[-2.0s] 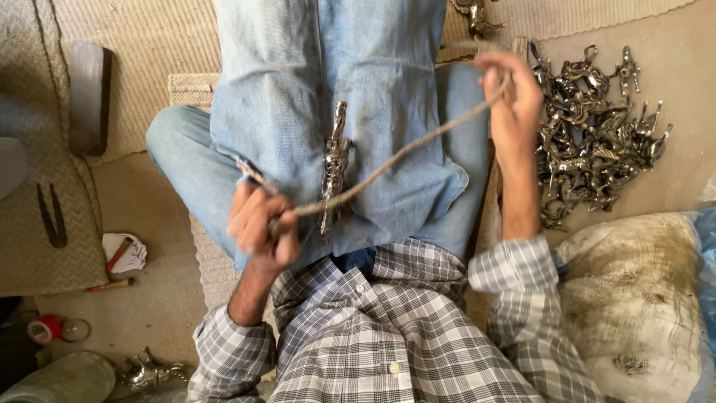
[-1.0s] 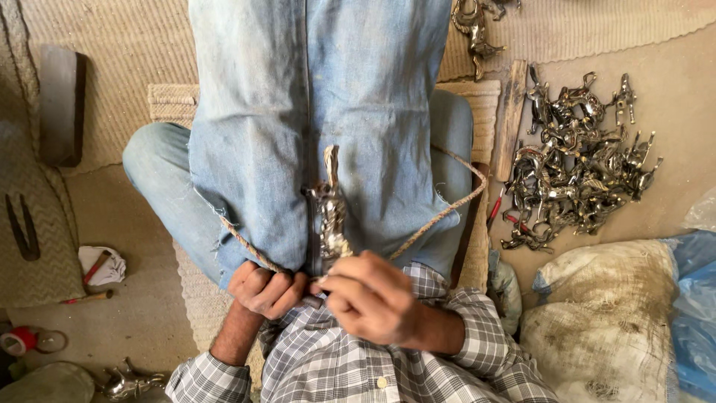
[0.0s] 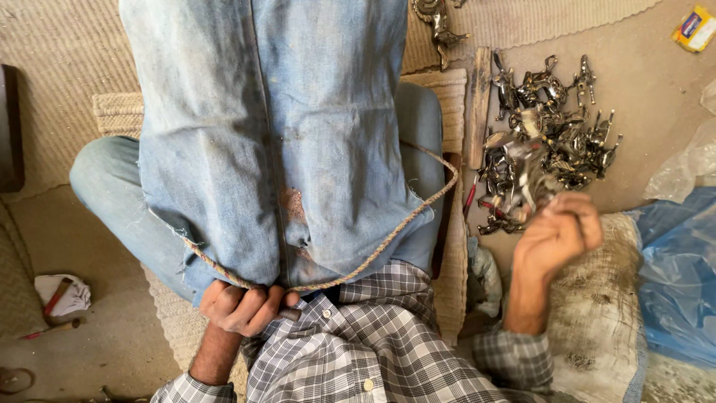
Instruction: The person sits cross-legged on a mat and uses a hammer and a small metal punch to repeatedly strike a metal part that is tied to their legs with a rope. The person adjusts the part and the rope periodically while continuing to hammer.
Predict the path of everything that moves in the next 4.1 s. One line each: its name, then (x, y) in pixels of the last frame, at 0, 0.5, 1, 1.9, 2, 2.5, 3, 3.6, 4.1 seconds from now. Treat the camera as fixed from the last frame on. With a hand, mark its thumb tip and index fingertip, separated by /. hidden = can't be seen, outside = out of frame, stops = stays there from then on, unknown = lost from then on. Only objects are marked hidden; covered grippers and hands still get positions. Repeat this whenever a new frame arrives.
twisted rope: (364, 266) (371, 267) (373, 263) (350, 277) (349, 276) (343, 283) (344, 283) (345, 278) (347, 272)
metal horse figurine: (436, 23) (436, 23) (441, 10) (373, 182) (334, 213) (295, 236) (283, 227) (280, 229) (284, 222)
metal punch with red band: (286, 312) (294, 314) (294, 312) (288, 321) (284, 322) (243, 328) (266, 319) (262, 324) (261, 301)
left hand: (299, 287)/(278, 288) (308, 289)/(286, 289) (306, 284)/(287, 285) (297, 304)/(277, 296) (290, 314)/(275, 302) (273, 313)/(235, 287) (279, 285)/(254, 263) (265, 284)/(256, 259) (270, 276)/(254, 246)
right hand: (560, 203)/(560, 200) (572, 162)/(580, 148) outside (392, 214)/(364, 178) (370, 238)/(334, 209) (328, 243)/(274, 246) (267, 221)/(259, 208) (256, 211)/(251, 199) (269, 192)/(254, 187)

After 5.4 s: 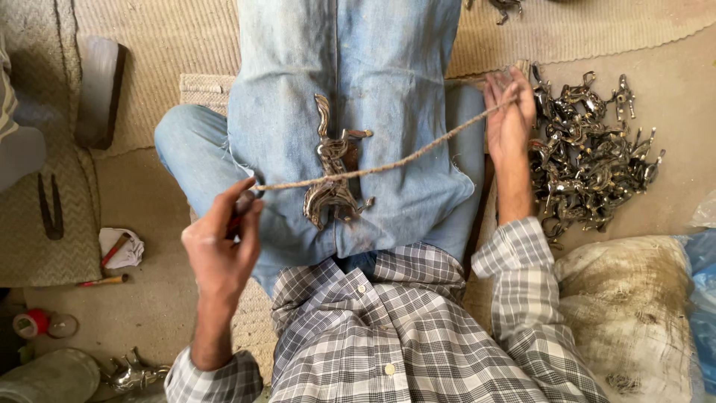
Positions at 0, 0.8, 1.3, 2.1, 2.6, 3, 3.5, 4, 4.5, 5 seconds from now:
twisted rope: (392, 166) (382, 183) stops
metal punch with red band: (239, 210) (281, 179) (298, 108) (344, 104) (345, 108) (343, 110) (316, 105) (307, 120) (300, 120) (314, 114)
dark wooden mallet block: (479, 215) (513, 181) (539, 155) (542, 70) (536, 71) (419, 70) (399, 17) (392, 69) (393, 34) (391, 43)
left hand: (257, 201)/(252, 180) (304, 180)/(294, 148) (313, 130)/(301, 101) (346, 132)/(354, 71) (344, 135)/(358, 74) (340, 134)/(352, 75) (326, 128)/(314, 75) (319, 134)/(301, 91) (321, 137)/(291, 99) (329, 133)/(308, 90)
right hand: (518, 49)/(511, 29) (471, 199)/(482, 170) (535, 172)/(555, 139) (494, 166)/(531, 108) (497, 137)/(517, 114) (475, 134)/(453, 55) (467, 90)/(441, 3) (485, 115)/(421, 61) (487, 95)/(442, 13) (482, 109)/(434, 29)

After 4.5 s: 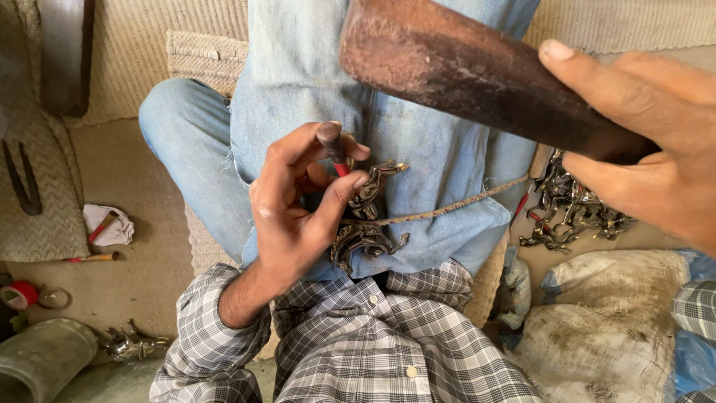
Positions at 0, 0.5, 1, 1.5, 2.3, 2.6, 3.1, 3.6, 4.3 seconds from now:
metal punch with red band: (336, 154) (355, 153) (372, 153) (375, 175) (404, 201) (411, 209) (428, 231) (420, 247) (355, 282)
dark wooden mallet block: (487, 81) (476, 90) (499, 100) (611, 100) (513, 189) (600, 209) (587, 258) (491, 252) (394, 199)
left hand: (358, 175)/(327, 131) (370, 174)/(351, 124) (380, 181)/(370, 120) (383, 192)/(384, 147) (391, 215)/(415, 183) (370, 212)/(413, 192) (369, 218)/(424, 220) (366, 220)/(443, 230) (340, 297)/(365, 266)
right hand: (576, 150)/(555, 47) (564, 163)/(535, 63) (574, 171)/(550, 84) (590, 173)/(620, 86) (559, 224)/(592, 204) (544, 239)/(569, 229) (538, 237)/(563, 239) (504, 243)/(549, 253) (401, 252)/(430, 211)

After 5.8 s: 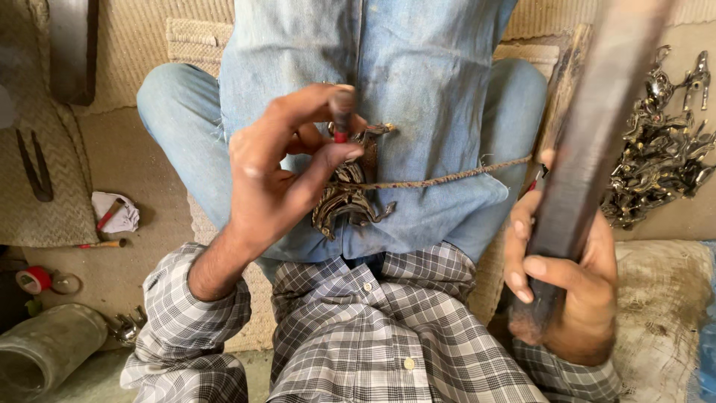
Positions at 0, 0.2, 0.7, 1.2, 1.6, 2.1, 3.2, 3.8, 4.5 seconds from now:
metal punch with red band: (341, 121) (362, 131) (366, 138) (352, 150) hidden hidden (356, 161) (384, 154) (405, 162)
dark wooden mallet block: (584, 162) (614, 168) (636, 194) (525, 116) (460, 129) (450, 147) (531, 133) (517, 137) (619, 196)
left hand: (350, 142)/(334, 92) (361, 145)/(364, 97) (368, 155)/(372, 118) (355, 156)/(357, 134) (326, 166)/(328, 135) (325, 165)/(309, 133) (351, 166)/(350, 154) (377, 167)/(388, 137) (378, 170)/(420, 144)
right hand: (535, 261)/(547, 159) (530, 244)/(603, 175) (552, 214)/(636, 145) (561, 201)/(567, 157) (565, 183)/(507, 160) (566, 176)/(496, 134) (558, 182)/(542, 153) (524, 183)/(553, 124) (544, 216)/(658, 200)

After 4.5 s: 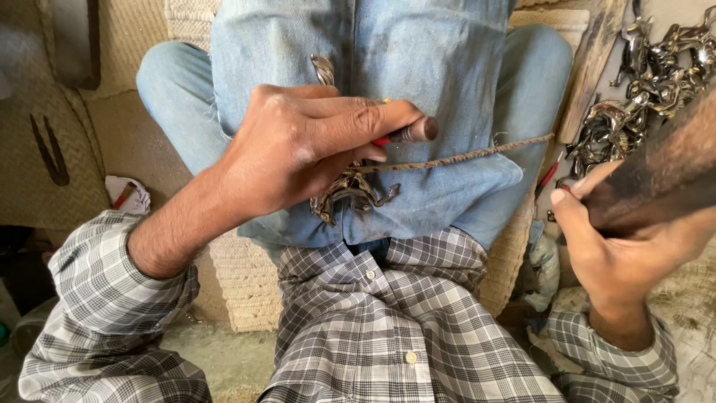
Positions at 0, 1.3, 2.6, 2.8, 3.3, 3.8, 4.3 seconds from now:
metal punch with red band: (403, 134) (411, 192) (283, 75) (279, 80) (306, 77) (334, 74) (350, 66)
dark wooden mallet block: (660, 174) (577, 259) (600, 46) (518, 3) (408, 44) (480, 33) (663, 14)
left hand: (374, 144)/(418, 111) (342, 173)/(429, 163) (325, 99)/(254, 50) (321, 99)/(250, 57) (324, 113)/(263, 77) (343, 94)/(324, 22) (358, 95)/(350, 25)
right hand: (568, 197)/(710, 177) (507, 205)/(537, 196) (531, 147)/(578, 100) (523, 108)/outside (545, 71)/outside (590, 66)/outside (610, 109)/(624, 104)

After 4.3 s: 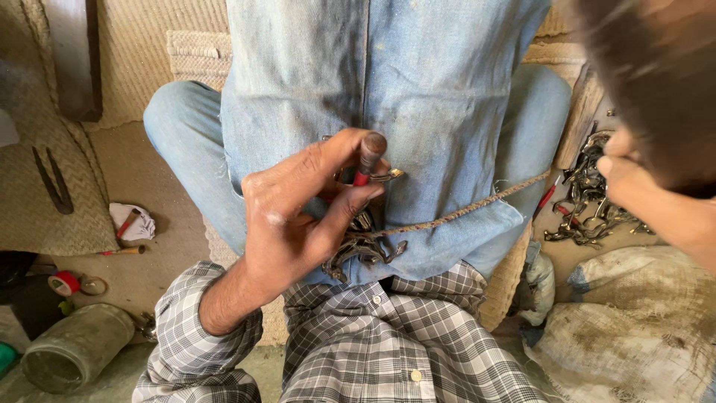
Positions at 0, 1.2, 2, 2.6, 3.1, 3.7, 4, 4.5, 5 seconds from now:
metal punch with red band: (367, 162) (419, 216) (424, 247) (429, 173) (433, 182) (437, 179) (422, 158) (357, 135) (345, 148)
dark wooden mallet block: (654, 90) (611, 217) (580, 329) (518, 227) (539, 211) (510, 187) (512, 158) (553, 76) (459, 115)
left hand: (373, 183)/(368, 133) (366, 216)/(442, 200) (394, 245)/(451, 243) (406, 198)/(451, 155) (407, 202)/(461, 165) (410, 195)/(462, 157) (392, 178)/(434, 128) (369, 157)/(363, 100) (365, 162)/(340, 108)
right hand: (604, 171)/(616, 167) (520, 250)/(557, 226) (494, 262)/(517, 258) (496, 246)/(549, 234) (511, 237)/(572, 219) (515, 231)/(549, 188) (526, 204)/(552, 155) (566, 156)/(568, 99) (555, 158)/(513, 92)

